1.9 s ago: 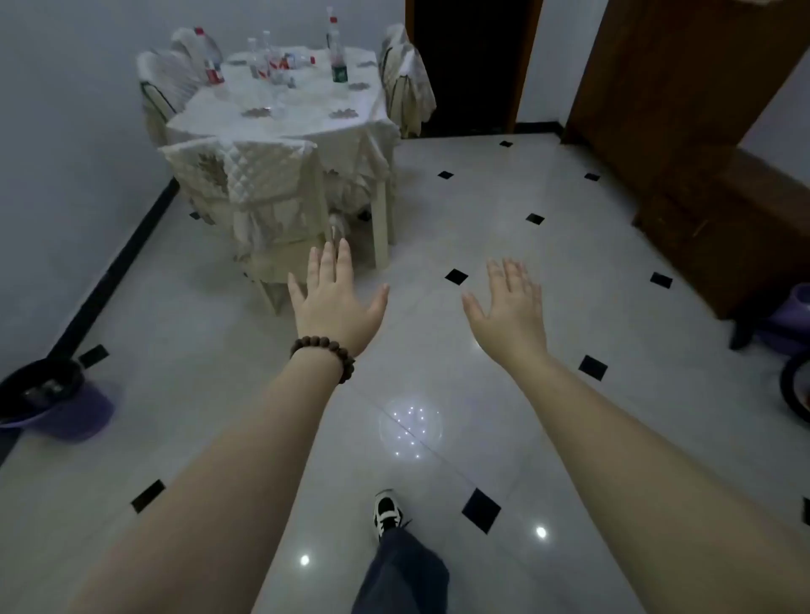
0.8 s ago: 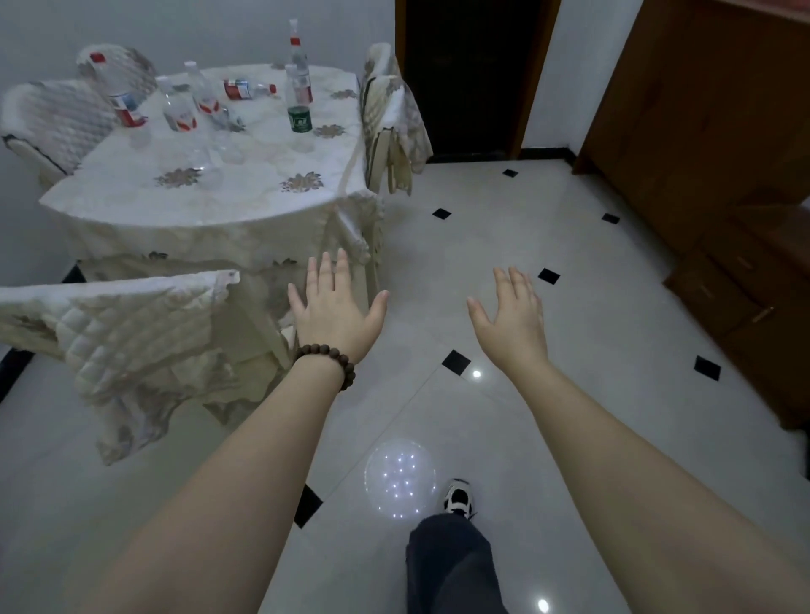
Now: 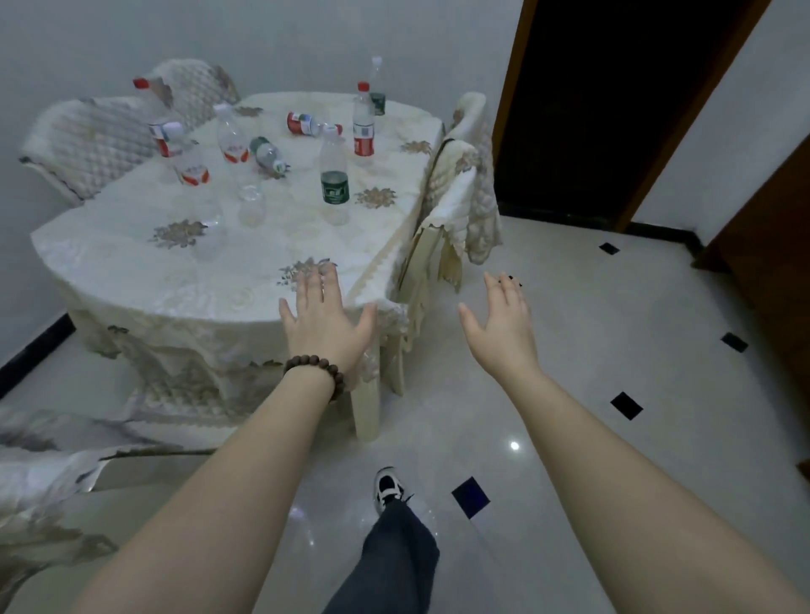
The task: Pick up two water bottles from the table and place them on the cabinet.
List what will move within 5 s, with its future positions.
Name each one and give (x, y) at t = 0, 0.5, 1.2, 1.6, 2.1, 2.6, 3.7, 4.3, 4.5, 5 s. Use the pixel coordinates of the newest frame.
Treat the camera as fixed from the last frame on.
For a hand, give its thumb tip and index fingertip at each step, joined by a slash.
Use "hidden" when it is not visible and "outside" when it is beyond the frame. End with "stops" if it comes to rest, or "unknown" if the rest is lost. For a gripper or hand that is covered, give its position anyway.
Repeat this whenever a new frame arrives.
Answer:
green-label water bottle: (334, 175) (334, 175) (334, 175) (334, 175) (331, 156) (330, 145) (307, 215) (570, 524) outside outside
red-capped water bottle: (363, 123) (363, 123) (363, 123) (363, 123) (363, 123) (368, 117) (304, 166) (430, 424) (582, 577) outside
left hand: (370, 299)/(326, 260) (339, 173)/(302, 158) (331, 168)/(292, 164) (353, 163)/(309, 166) (352, 146)/(320, 147) (350, 137)/(318, 134) (323, 190)/(296, 211) (542, 456)/(595, 557) (738, 598)/outside outside
right hand: (464, 302)/(491, 271) (405, 168)/(417, 150) (367, 153)/(366, 138) (377, 143)/(370, 129) (387, 129)/(382, 115) (364, 122)/(370, 103) (321, 165)/(295, 148) (484, 403)/(413, 404) (648, 535)/(575, 564) outside

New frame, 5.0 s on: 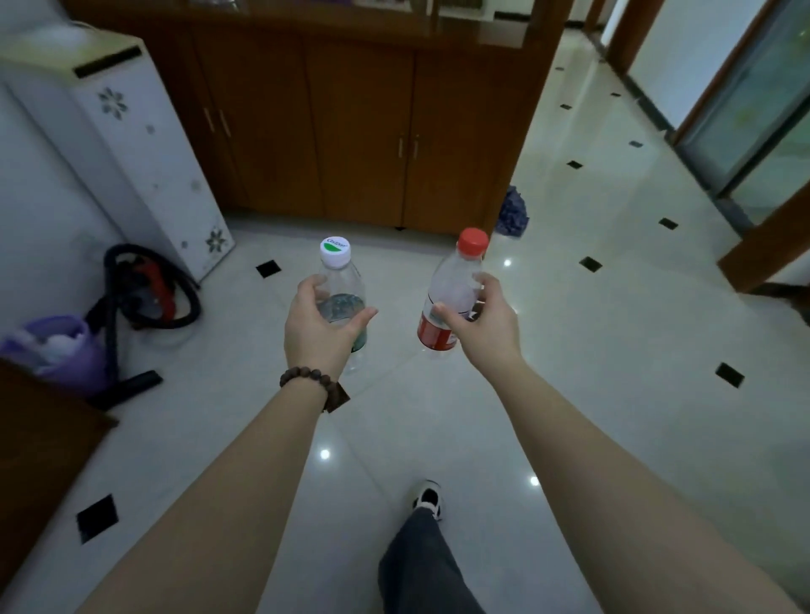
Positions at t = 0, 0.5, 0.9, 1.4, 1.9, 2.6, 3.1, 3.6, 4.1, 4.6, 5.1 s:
green-label water bottle: (340, 300) (315, 163) (289, 114) (241, 54) outside outside outside outside outside outside hidden
red-capped water bottle: (452, 292) (403, 160) (363, 113) (291, 47) outside outside outside outside outside outside hidden
left hand: (374, 305)/(324, 277) (341, 164)/(304, 148) (312, 111)/(279, 99) (258, 47)/(231, 39) outside outside outside outside outside (294, 12)/outside (403, 70)/(418, 54)
right hand: (436, 302)/(473, 271) (391, 163)/(413, 145) (353, 114)/(369, 100) (281, 46)/(295, 34) outside outside outside outside outside (310, 17)/(330, 12) (415, 84)/(441, 88)

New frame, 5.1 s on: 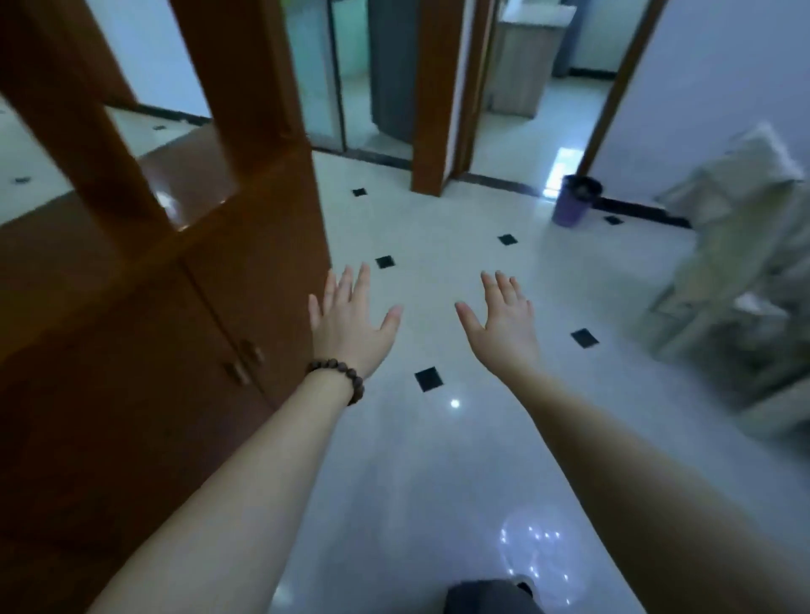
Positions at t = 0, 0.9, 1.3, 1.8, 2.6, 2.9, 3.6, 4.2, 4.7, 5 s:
left hand: (396, 301)/(362, 261) outside outside outside outside outside outside outside outside outside
right hand: (462, 299)/(489, 269) outside outside outside outside outside outside outside outside outside

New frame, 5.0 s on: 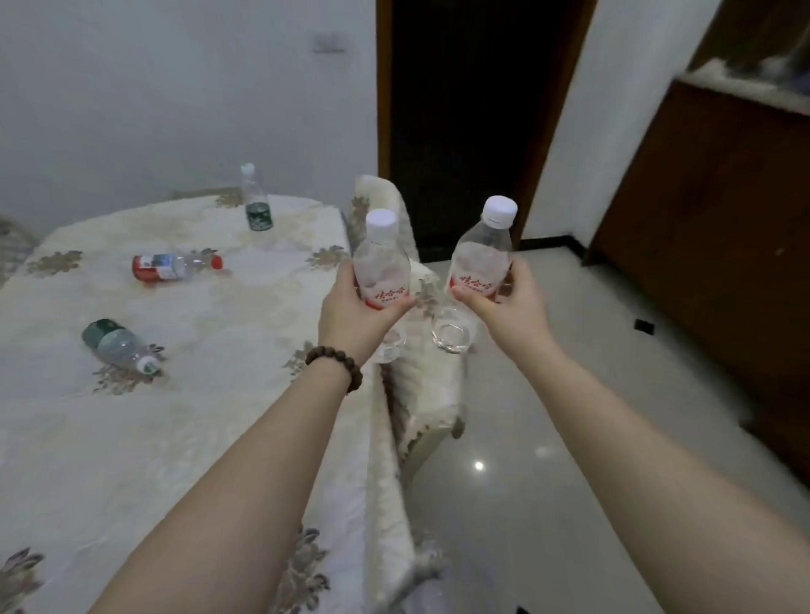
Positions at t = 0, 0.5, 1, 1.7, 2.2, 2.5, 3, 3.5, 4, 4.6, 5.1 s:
white-capped bottle with red and white label: (383, 284) outside outside hidden hidden hidden hidden hidden hidden hidden hidden
white-capped bottle with red and white label: (476, 275) outside hidden hidden hidden hidden hidden hidden hidden hidden hidden
left hand: (417, 298)/(380, 271) outside unknown
right hand: (452, 287)/(481, 260) outside unknown

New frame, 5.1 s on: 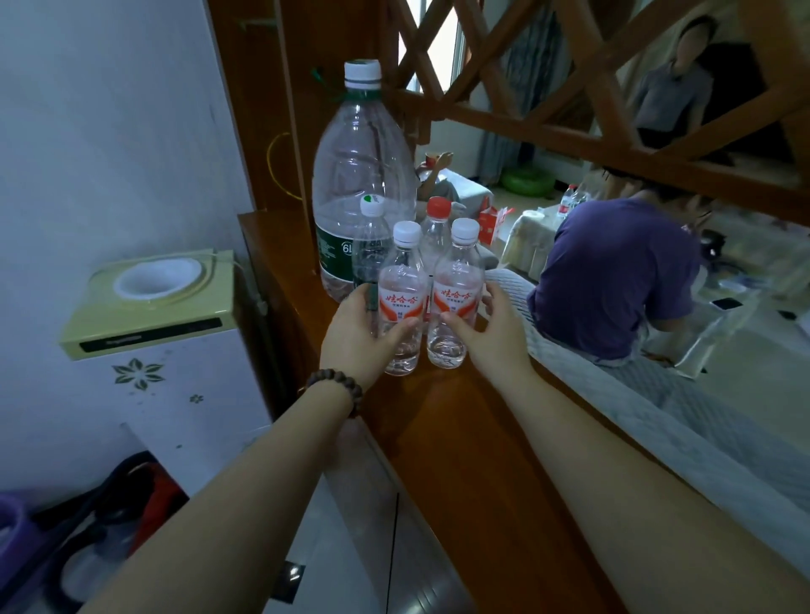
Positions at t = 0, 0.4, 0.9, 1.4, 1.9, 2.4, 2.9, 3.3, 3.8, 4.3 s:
left hand: (417, 316)/(376, 282) (345, 349)/(297, 314) outside unknown
right hand: (438, 311)/(473, 284) (383, 376)/(404, 324) (11, 601)/(48, 516) unknown

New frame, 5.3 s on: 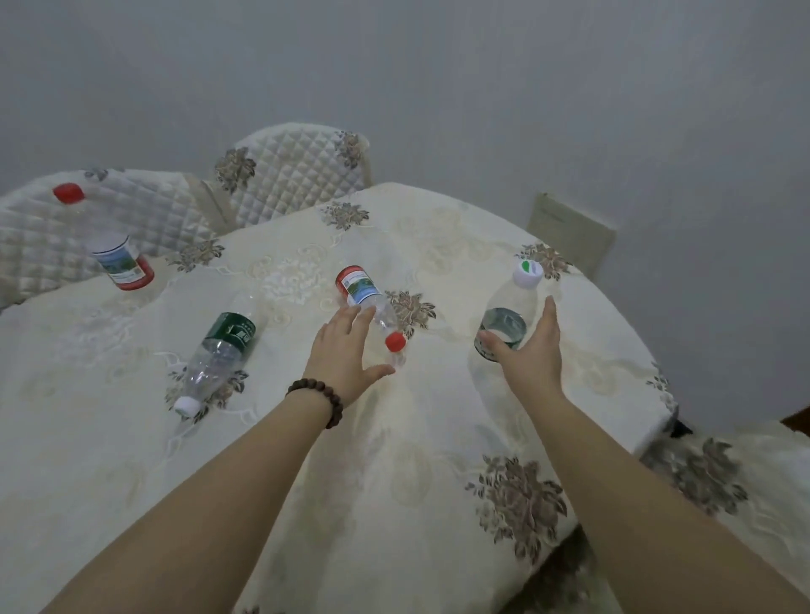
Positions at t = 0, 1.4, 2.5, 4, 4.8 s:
red-capped water bottle: (370, 304) (363, 356) hidden hidden hidden
green-label water bottle: (509, 314) (529, 364) hidden hidden hidden
left hand: (392, 364)/(368, 305) (388, 366)/(351, 326) unknown
right hand: (482, 328)/(549, 296) (490, 382)/(553, 329) unknown

